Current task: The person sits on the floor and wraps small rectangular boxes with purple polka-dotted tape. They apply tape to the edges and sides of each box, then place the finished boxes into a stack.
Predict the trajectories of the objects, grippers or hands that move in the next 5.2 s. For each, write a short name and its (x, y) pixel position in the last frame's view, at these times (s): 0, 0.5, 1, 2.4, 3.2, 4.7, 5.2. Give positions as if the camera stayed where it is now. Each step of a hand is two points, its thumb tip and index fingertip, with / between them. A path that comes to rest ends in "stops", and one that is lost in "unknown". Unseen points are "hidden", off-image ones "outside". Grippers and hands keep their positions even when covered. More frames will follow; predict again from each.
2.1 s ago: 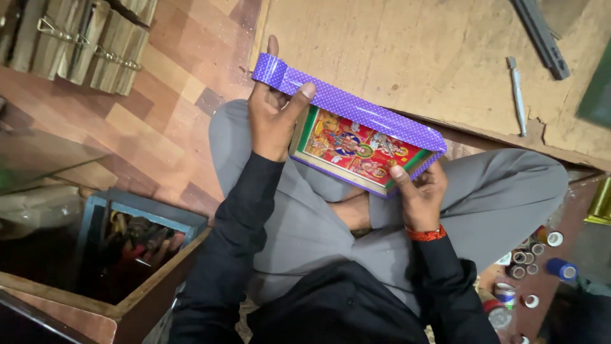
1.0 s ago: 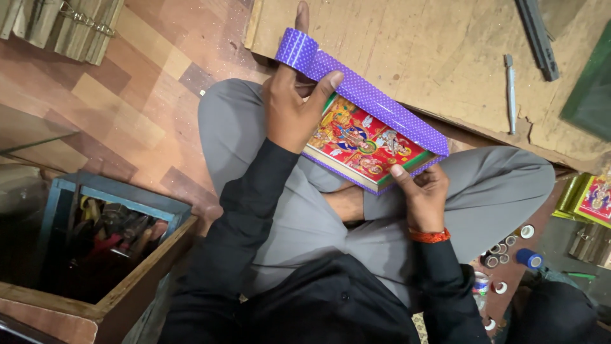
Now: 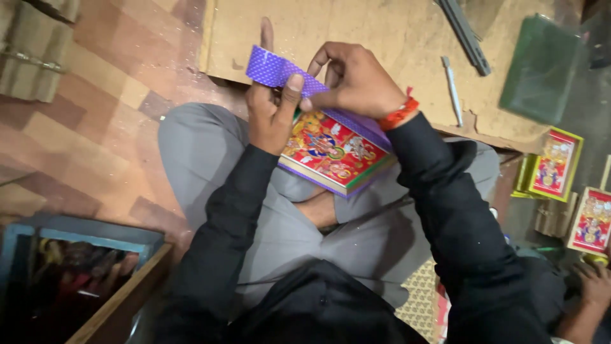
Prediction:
picture frame with red deity print and purple taped edges: (332, 146) (330, 152) (317, 162) (371, 184) (367, 179) (354, 158) (345, 161)
roll of purple polka-dot tape: (265, 66) (250, 85) (239, 104) (244, 123) (383, 124) (286, 81) (278, 86)
left hand: (298, 81)/(256, 36) (310, 107)/(241, 48) (288, 117)/(235, 66) (288, 137)/(237, 90) (414, 185)/(412, 101) (328, 94)/(280, 38) (308, 104)/(277, 45)
right hand: (307, 105)/(314, 76) (343, 119)/(349, 123) (319, 157)/(317, 116) (301, 160)/(287, 132) (370, 198)/(381, 178) (407, 169)/(403, 127) (326, 118)/(355, 107)

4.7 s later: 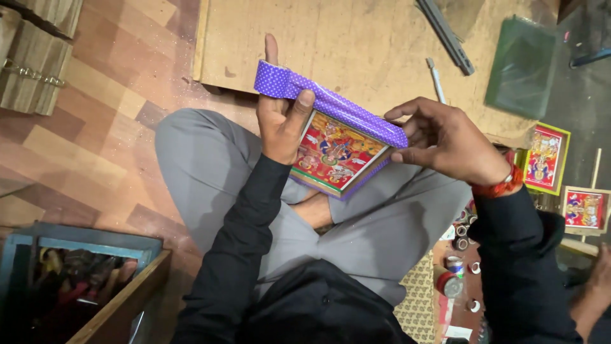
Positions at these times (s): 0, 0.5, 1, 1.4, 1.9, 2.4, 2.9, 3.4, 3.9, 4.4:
picture frame with red deity print and purple taped edges: (342, 151) (335, 151) (322, 156) (336, 158) (328, 167) (335, 185) (341, 186) (332, 185) (345, 170) (363, 180)
roll of purple polka-dot tape: (273, 80) (264, 85) (266, 91) (274, 90) (263, 126) (229, 152) (219, 146) (213, 148) (231, 124) (286, 122)
small clear glass cutting strip: hidden hidden hidden hidden hidden hidden (275, 141) (301, 109) hidden hidden
left hand: (313, 91)/(266, 41) (293, 99)/(263, 47) (300, 102)/(261, 55) (311, 101)/(267, 58) (301, 133)/(255, 91) (301, 179)/(223, 116) (291, 176)/(214, 115) (285, 174)/(206, 115) (294, 154)/(229, 99) (328, 161)/(288, 94)
right hand: (392, 159)/(386, 120) (313, 113)/(340, 102) (322, 142)/(316, 107) (408, 167)/(397, 132) (387, 72)/(405, 60) (378, 73)/(388, 43) (279, 128)/(272, 105) (320, 89)/(322, 65) (375, 73)/(379, 42) (335, 177)/(333, 150)

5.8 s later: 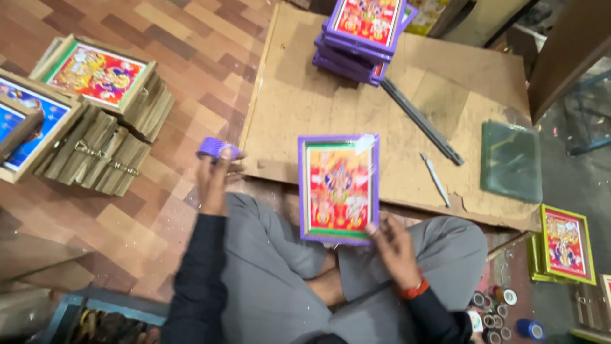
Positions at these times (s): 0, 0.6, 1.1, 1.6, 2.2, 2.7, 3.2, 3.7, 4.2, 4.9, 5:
picture frame with red deity print and purple taped edges: (338, 189) (375, 5) (375, 5) (375, 5) (375, 5) hidden hidden hidden hidden hidden hidden
roll of purple polka-dot tape: (218, 150) (187, 189) (185, 189) (184, 189) (184, 189) (184, 189) (184, 189) (184, 189) (184, 189) (181, 176) (216, 164)
wooden picture frame with red and yellow deity print: (95, 75) (95, 75) (89, 71) (242, 62) (315, 166) (321, 160) stops
clear glass pane: hidden hidden hidden (531, 151) (533, 156) (333, 170) (322, 169) (324, 165) (323, 157) stops
left hand: (230, 147)/(234, 144) (204, 183)/(178, 178) (139, 78)/(127, 61) (243, 62)/(235, 48) (366, 191)/(369, 175) (299, 159)/(300, 141) (285, 184)/(288, 161) (285, 175)/(290, 160) (276, 158)/(279, 141) (189, 162)/(175, 147) (220, 166)/(206, 147)
right hand: (368, 224)/(367, 217) (381, 45)/(375, 40) (413, 178)/(417, 166) (497, 172)/(539, 158) (519, 180)/(517, 177) (379, 164)/(386, 154) (348, 206)/(350, 187) (351, 198)/(352, 188) (343, 193)/(349, 180) (324, 197)/(330, 187) (311, 196)/(316, 183)

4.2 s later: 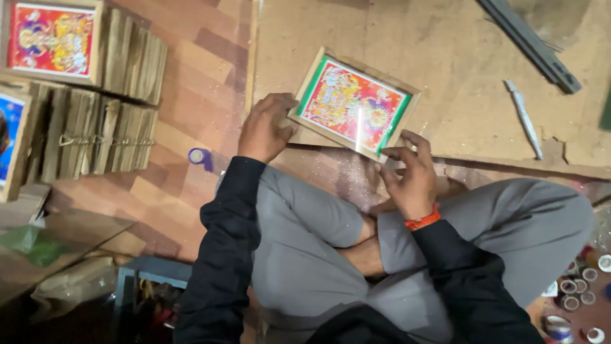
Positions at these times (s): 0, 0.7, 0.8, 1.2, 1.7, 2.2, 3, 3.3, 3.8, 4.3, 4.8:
roll of purple polka-dot tape: (199, 157) (188, 149) (219, 135) (365, 162) (403, 189) (401, 182) (402, 184) (404, 180) (400, 182) hidden hidden
wooden picture frame with red and yellow deity print: (354, 105) (354, 105) (354, 105) (354, 105) (354, 105) (354, 105) (354, 105) (354, 105) (354, 105) (356, 112) (361, 129)
clear glass pane: (354, 107) (353, 105) (353, 105) (353, 105) (353, 105) (353, 105) (353, 105) (353, 105) (353, 105) (356, 112) (361, 128)
left hand: (286, 126)/(288, 104) (180, 149)/(157, 134) (212, 155)/(189, 135) (348, 200)/(338, 176) (276, 129)/(272, 133) (287, 116)/(282, 119) (291, 115)/(285, 118) (307, 125)/(280, 95) (310, 125)/(301, 91) (320, 137)/(313, 104) (323, 163)/(322, 129)
right hand: (380, 166)/(389, 149) (350, 185)/(358, 173) (331, 192)/(335, 178) (331, 203)/(329, 184) (395, 210)/(393, 189) (400, 194)/(379, 160) (401, 188)/(384, 161) (405, 187)/(385, 163) (404, 193)/(384, 163) (400, 195)/(387, 170) (406, 184)/(402, 176)

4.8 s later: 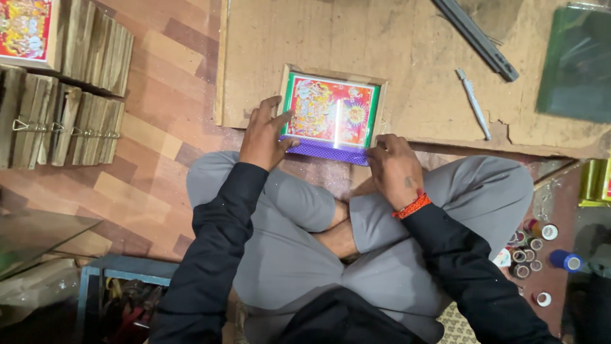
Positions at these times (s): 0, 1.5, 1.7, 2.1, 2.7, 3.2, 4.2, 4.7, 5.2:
roll of purple polka-dot tape: hidden hidden hidden hidden hidden (401, 161) (301, 155) (286, 171) (304, 177)
wooden picture frame with red and yellow deity print: (330, 115) (330, 108) (328, 106) (333, 106) (331, 108) (335, 122) (354, 194) (359, 196) (433, 235)
left hand: (294, 145)/(292, 111) (275, 144)/(286, 118) (269, 141)/(284, 118) (261, 142)/(280, 119) (265, 143)/(281, 116) (288, 166)/(299, 139) (300, 188)/(298, 182) (321, 236)/(281, 145) (357, 222)/(302, 152)
right hand: (372, 160)/(369, 153) (359, 148)/(344, 130) (328, 149)/(323, 129) (285, 143)/(276, 103) (315, 169)/(319, 145) (350, 136)/(358, 128) (385, 238)/(393, 219) (390, 238)/(394, 218) (357, 233)/(360, 211)

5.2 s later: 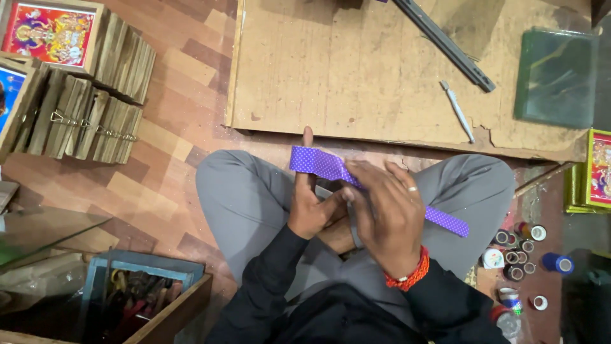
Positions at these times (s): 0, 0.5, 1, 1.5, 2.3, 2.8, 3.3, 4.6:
roll of purple polka-dot tape: (305, 160) (294, 158) (280, 147) (291, 150) (345, 156) (377, 150) (287, 91) (297, 109)
wooden picture frame with red and yellow deity print: (420, 212) (365, 188) (362, 183) (372, 184) (364, 207) (366, 193) (348, 182) (344, 183)
left hand: (350, 191)/(304, 133) (342, 184)/(292, 133) (323, 174)/(284, 129) (328, 177)/(302, 132) (353, 198)/(366, 133) (392, 194)/(378, 155) (310, 111)/(294, 71) (314, 130)/(296, 87)
right hand: (349, 188)/(351, 164) (406, 206)/(401, 186) (440, 219)/(444, 207) (445, 221)/(469, 217) (363, 208)/(367, 187) (357, 211)/(362, 201) (362, 195)/(366, 183) (332, 156)/(336, 119)

